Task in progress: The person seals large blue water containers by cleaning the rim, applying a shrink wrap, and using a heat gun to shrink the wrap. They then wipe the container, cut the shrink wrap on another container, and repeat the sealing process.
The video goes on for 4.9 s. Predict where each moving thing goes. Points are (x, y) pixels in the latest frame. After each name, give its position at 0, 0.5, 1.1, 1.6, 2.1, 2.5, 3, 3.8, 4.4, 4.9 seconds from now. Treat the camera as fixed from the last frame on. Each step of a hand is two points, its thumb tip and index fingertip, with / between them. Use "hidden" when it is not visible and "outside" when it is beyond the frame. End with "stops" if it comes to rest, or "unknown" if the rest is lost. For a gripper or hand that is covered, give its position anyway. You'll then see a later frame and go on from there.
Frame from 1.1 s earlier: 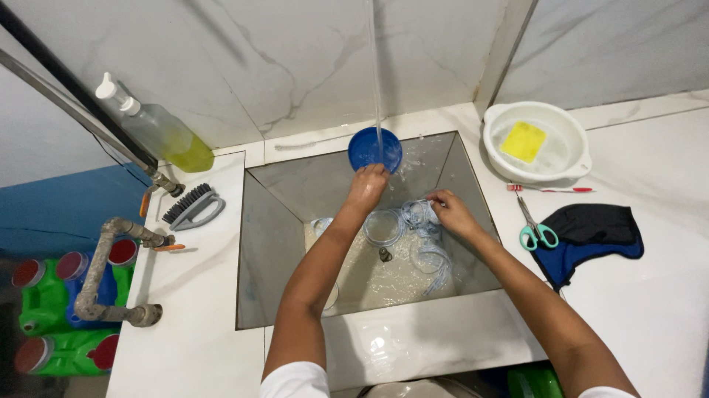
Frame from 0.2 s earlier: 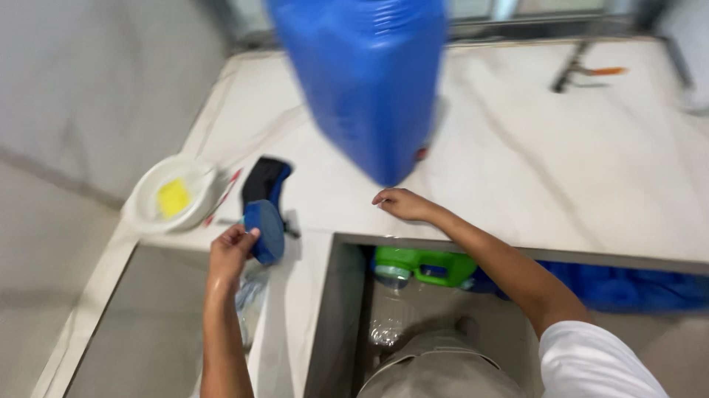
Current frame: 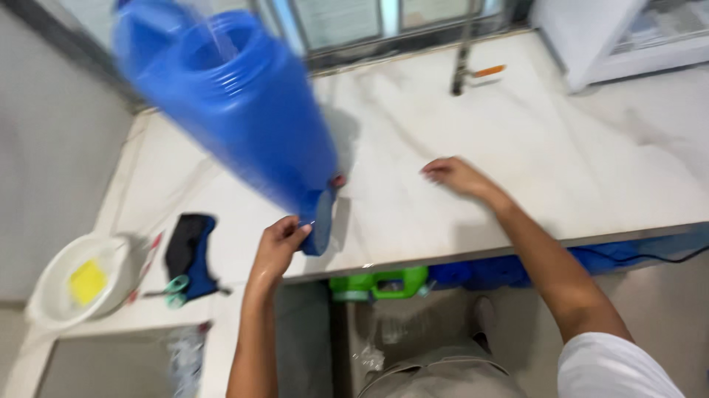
round blue lid: (318, 221) (460, 130) (498, 128) (531, 124) (497, 114) (468, 105) (491, 116) (499, 104) (496, 90) (493, 79)
printed white shrink wrap band: hidden hidden (665, 5) (576, 63) (488, 117) (468, 113) (479, 114) (485, 103) (491, 69) (497, 62)
left hand: (307, 226)/(310, 223) (454, 125)/(457, 128) (491, 117)/(495, 121) (516, 102)/(527, 111) (484, 109)/(490, 110) (443, 101)/(449, 101) (482, 109)/(488, 111) (494, 94)/(496, 85) (486, 63)/(490, 56) (493, 53)/(497, 47)
right hand: (433, 174)/(425, 172) (580, 53)/(581, 36) (687, 7)/outside (588, 72)/(582, 61) (508, 127)/(496, 125) (506, 136)/(496, 106) (501, 109)/(498, 90) (503, 93)/(491, 83) outside outside

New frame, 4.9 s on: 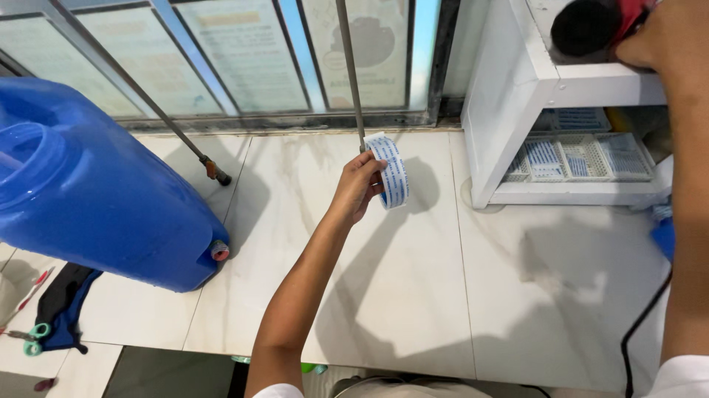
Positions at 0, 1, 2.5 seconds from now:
round blue lid: (383, 186) hidden (301, 168)
printed white shrink wrap band: (389, 170) (314, 162) (302, 181)
red and black heat gun: (598, 27) (437, 247) (451, 248)
left hand: (384, 161)/(391, 155) (302, 153)/(304, 148) (259, 170)/(269, 165)
right hand: (612, 39)/(625, 11) (419, 281)/(419, 266) (436, 281)/(426, 272)

